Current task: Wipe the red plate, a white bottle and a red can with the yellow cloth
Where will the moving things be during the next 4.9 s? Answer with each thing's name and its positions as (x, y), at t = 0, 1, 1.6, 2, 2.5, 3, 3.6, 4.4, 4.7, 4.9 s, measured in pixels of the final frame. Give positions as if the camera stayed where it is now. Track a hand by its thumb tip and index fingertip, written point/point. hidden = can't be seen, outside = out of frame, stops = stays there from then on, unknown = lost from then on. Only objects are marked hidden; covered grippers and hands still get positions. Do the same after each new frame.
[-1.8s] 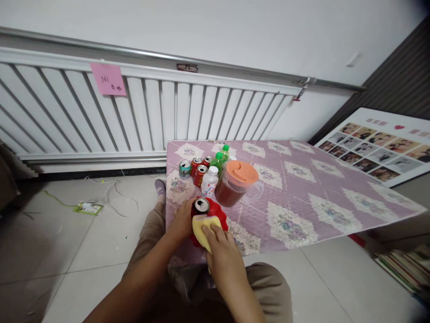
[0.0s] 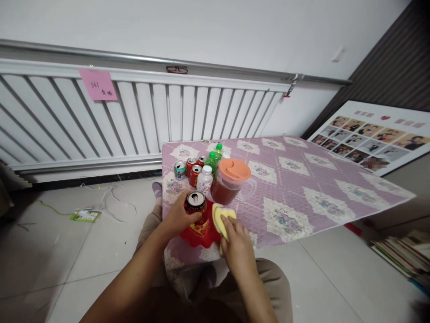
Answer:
red can with a black rim: (196, 206) (199, 212) (202, 215) (201, 213) (199, 212) (199, 213) (200, 212) (201, 213) (201, 210) (199, 208)
yellow cloth: (223, 221) (220, 220) (223, 218) (217, 209) (213, 210) (213, 207) (210, 204) (212, 203) (217, 209) (217, 216)
left hand: (198, 213)/(197, 192) (198, 221)/(202, 200) (200, 228)/(205, 200) (204, 221)/(201, 206) (199, 218)/(201, 198) (202, 222)/(200, 204) (201, 223)/(201, 202) (202, 224)/(202, 202) (203, 218)/(203, 198) (203, 214)/(200, 195)
right hand: (228, 236)/(220, 215) (226, 234)/(219, 213) (229, 231)/(222, 211) (223, 226)/(215, 208) (220, 226)/(212, 206) (220, 222)/(212, 205) (217, 217)/(212, 201) (219, 214)/(212, 198) (220, 219)/(215, 202) (220, 223)/(216, 204)

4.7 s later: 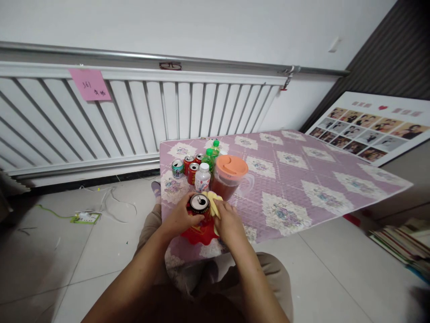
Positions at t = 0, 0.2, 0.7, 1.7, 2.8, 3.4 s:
red can with a black rim: (199, 208) (197, 206) (192, 201) (196, 208) (215, 218) (264, 212)
yellow cloth: (214, 206) (215, 213) (212, 217) (234, 212) (247, 226) (247, 226)
left hand: (201, 216)/(200, 196) (201, 212)/(197, 193) (198, 205)/(191, 189) (198, 217)/(196, 195) (216, 227)/(217, 204) (196, 211)/(189, 198)
right hand: (218, 216)/(213, 199) (218, 220)/(214, 202) (217, 234)/(208, 213) (239, 224)/(234, 208) (215, 231)/(217, 205) (256, 218)/(265, 206)

